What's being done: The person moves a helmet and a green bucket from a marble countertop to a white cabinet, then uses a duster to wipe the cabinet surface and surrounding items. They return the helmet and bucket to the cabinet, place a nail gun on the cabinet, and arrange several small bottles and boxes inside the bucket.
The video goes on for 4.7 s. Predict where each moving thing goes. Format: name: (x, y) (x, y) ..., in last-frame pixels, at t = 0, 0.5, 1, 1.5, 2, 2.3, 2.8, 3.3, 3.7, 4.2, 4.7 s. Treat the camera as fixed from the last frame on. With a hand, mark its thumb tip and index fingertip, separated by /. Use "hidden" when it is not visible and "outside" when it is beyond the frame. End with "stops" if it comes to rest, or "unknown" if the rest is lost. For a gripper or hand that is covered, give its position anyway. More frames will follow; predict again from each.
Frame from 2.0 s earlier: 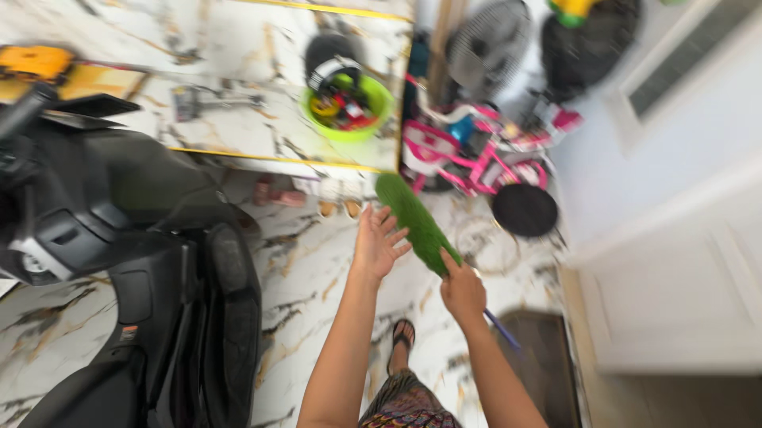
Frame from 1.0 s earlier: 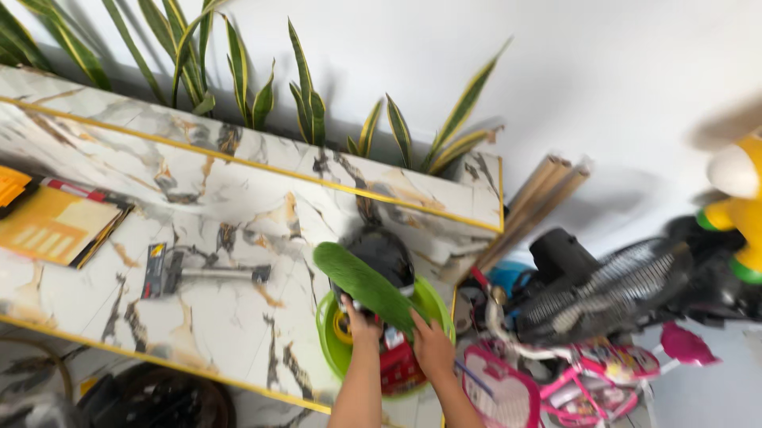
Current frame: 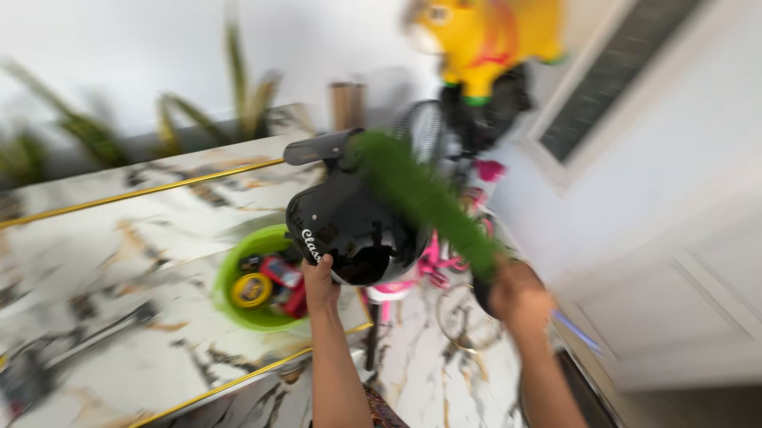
green fluffy duster: (435, 210) outside outside outside hidden hidden hidden hidden outside outside (222, 403)
glossy black helmet: (357, 220) outside outside hidden hidden hidden hidden hidden hidden hidden hidden
left hand: (326, 256)/(324, 234) (583, 394)/(618, 387) outside unknown
right hand: (499, 273)/(490, 253) outside unknown

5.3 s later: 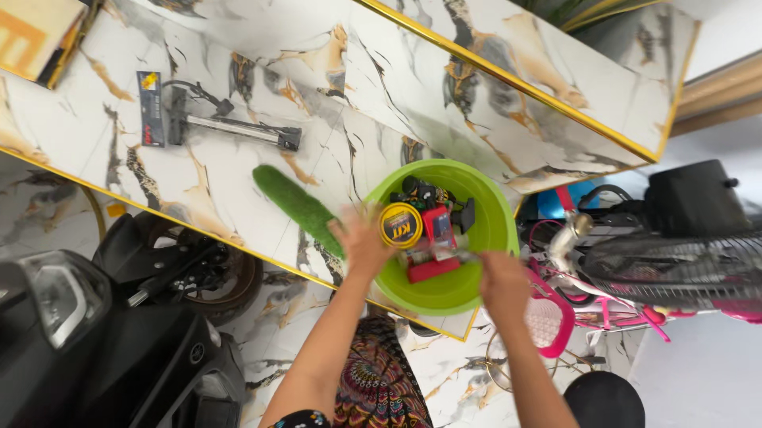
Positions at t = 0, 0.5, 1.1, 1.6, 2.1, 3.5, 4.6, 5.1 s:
green fluffy duster: (305, 214) (305, 214) (305, 214) (305, 214) (305, 214) (305, 214) (322, 195) (444, 245)
round yellow KIT tin: (400, 225) (389, 216) (334, 144) stops
red spray bottle: (439, 232) (439, 232) (441, 188) (389, 140) stops
red spray bottle: hidden hidden hidden hidden (441, 214) (435, 212) (289, 186) (289, 186)
red spray bottle: (433, 269) (433, 269) (433, 269) (433, 269) (433, 269) (437, 266) (240, 198) (245, 211)
white labelled bottle with clear cap: hidden hidden (421, 242) (421, 242) (421, 242) (432, 244) (235, 178) (235, 178)
small black bottle with orange band: hidden hidden (418, 172) (395, 144) (375, 117) (285, 105) stops
dark blue trigger spray bottle: (441, 240) (441, 240) (441, 240) (427, 231) (416, 224) (298, 88) stops
small green tube: hidden hidden hidden hidden (363, 161) (328, 171) stops
left hand: (390, 246)/(368, 207) (401, 242)/(376, 193) (351, 157)/(323, 122) (427, 203)/(436, 184) (379, 161)/(360, 133) (443, 226)/(424, 216) (252, 197)/(248, 213) (390, 258)/(383, 247)
right hand: (485, 261)/(481, 256) (424, 160)/(436, 139) (431, 191)/(456, 169) (400, 147)/(411, 126) (454, 218)/(467, 217) (446, 252)/(442, 251) (335, 234)/(343, 210) (439, 271)/(454, 254)

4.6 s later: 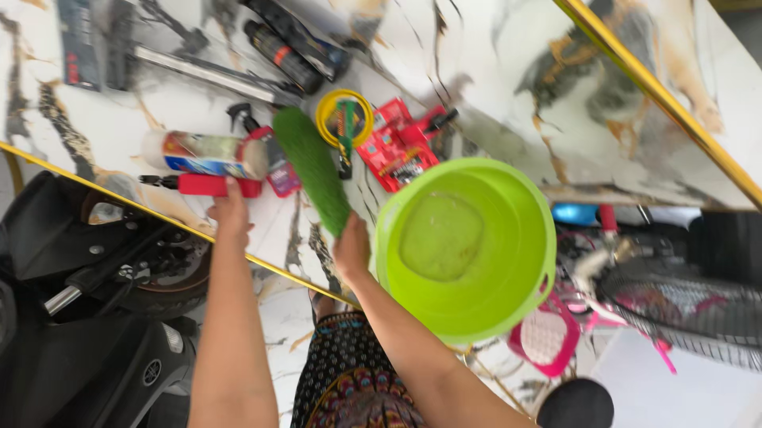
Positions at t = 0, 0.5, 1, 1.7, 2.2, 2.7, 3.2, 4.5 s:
green fluffy duster: (319, 178) (475, 267) (719, 350) hidden hidden (551, 245) outside (712, 100)
lime green plastic basin: (464, 250) (476, 252) (576, 246) hidden hidden hidden (368, 275) (393, 263)
red spray bottle: (420, 130) (420, 130) hidden hidden hidden hidden hidden (382, 219)
red spray bottle: (277, 166) (277, 166) (277, 166) (277, 166) (277, 166) (277, 166) hidden (271, 148)
left hand: (230, 178)/(223, 195) (402, 273)/(392, 255) (358, 315)/(357, 272) unknown
right hand: (338, 239)/(351, 210) (467, 304)/(485, 282) outside/(602, 386) outside (471, 406)/outside (516, 264)/(572, 226) (676, 146)/(750, 63) (391, 227)/(391, 213)

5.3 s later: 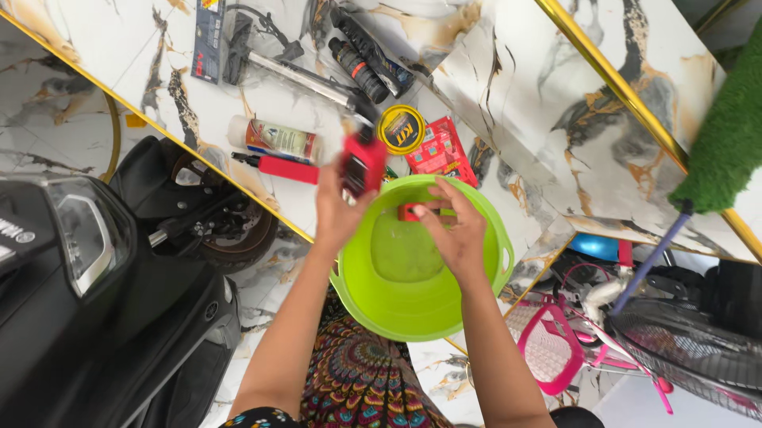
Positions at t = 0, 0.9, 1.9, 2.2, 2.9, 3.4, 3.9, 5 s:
round yellow KIT tin: (400, 130) (400, 130) (400, 130) (400, 130) (400, 130) (400, 130) (400, 130) (428, 248)
red spray bottle: (417, 212) (449, 198) stops
red spray bottle: (361, 164) (450, 220) (474, 251) (461, 228) (468, 217) stops
red spray bottle: (286, 169) (288, 164) (418, 191) stops
white labelled bottle with clear cap: (276, 139) (276, 139) (276, 139) (276, 139) (276, 139) (280, 143) (394, 211) (398, 202)
left hand: (377, 194)/(347, 157) (310, 164)/(284, 173) (413, 233)/(402, 205) (408, 221)/(399, 188) (358, 173)/(345, 172) (307, 152)/(290, 152) (402, 230)/(371, 212) (355, 176)/(347, 162)
right hand: (419, 213)/(439, 182) (445, 230)/(458, 212) (457, 256)/(473, 244) (450, 240)/(469, 228) (460, 235)/(483, 231) (423, 242)/(439, 230) (426, 144)/(437, 123) (411, 261)/(455, 229)

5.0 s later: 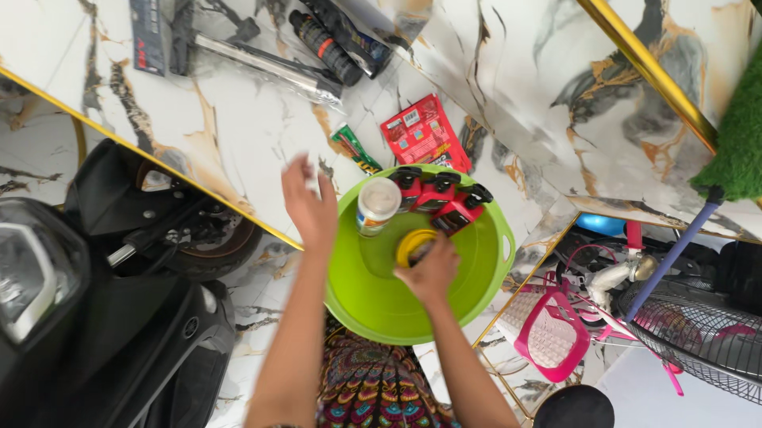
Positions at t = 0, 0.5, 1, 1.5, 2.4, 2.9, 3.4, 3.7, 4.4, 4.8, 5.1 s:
red refill pouch: (424, 137) (424, 137) (424, 137) (424, 137) (424, 137) (424, 137) (428, 151) (460, 77) (412, 290) (412, 280) (412, 280)
small black bottle with orange band: (325, 48) (325, 51) (318, 37) (306, 117) (357, 251) stops
dark blue trigger spray bottle: (355, 38) (355, 38) (356, 39) (480, 157) (464, 263) (460, 270) stops
small green tube: (355, 149) (355, 149) (355, 149) (355, 149) (355, 149) (355, 149) (368, 151) (347, 203) hidden hidden hidden
left hand: (324, 183)/(313, 168) (337, 73)/(322, 67) (344, 47)/(306, 46) (350, 155)/(311, 121) (378, 261)/(346, 249) (323, 206)/(296, 196) (345, 154)/(347, 153) (336, 226)/(328, 222) (392, 287)/(394, 272) (386, 236)/(358, 203) (391, 234)/(350, 198)
right hand: (398, 267)/(443, 229) (395, 119)/(406, 106) (373, 56)/(379, 46) (478, 184)/(494, 151) (444, 279)/(452, 275) (459, 176)/(461, 166) (441, 123)/(434, 114) (495, 95)/(501, 83) (410, 306)/(412, 290) (467, 241)/(478, 229) (475, 246)/(492, 232)

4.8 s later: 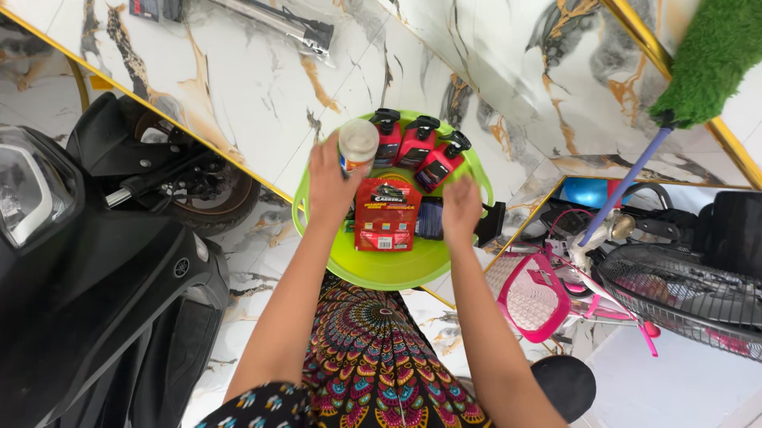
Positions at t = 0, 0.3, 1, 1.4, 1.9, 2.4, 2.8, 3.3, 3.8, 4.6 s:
green fluffy duster: (708, 65) (708, 65) (708, 65) (708, 65) (396, 211) (360, 240) (400, 253) (418, 225) (407, 238) (407, 238)
lime green plastic basin: (393, 202) (393, 202) (393, 202) (393, 202) (393, 202) (393, 202) (393, 202) (393, 202) (401, 221) outside
dark blue trigger spray bottle: (433, 219) (433, 219) (439, 226) (453, 200) stops
left hand: (364, 175)/(337, 141) (369, 175)/(330, 137) (380, 240)/(364, 195) (390, 257)/(386, 217) (360, 250)/(325, 199) (418, 250)/(422, 240) (448, 239)/(450, 222) (407, 237)/(383, 193) (324, 224)/(312, 216) unknown
right hand: (447, 192)/(457, 181) (452, 194)/(470, 182) (467, 197)/(479, 189) (610, 204)/(657, 203) (532, 270)/(526, 252) (477, 272)/(476, 253) (503, 224)/(487, 218) (516, 230)/(559, 234) (483, 247)/(474, 259) outside

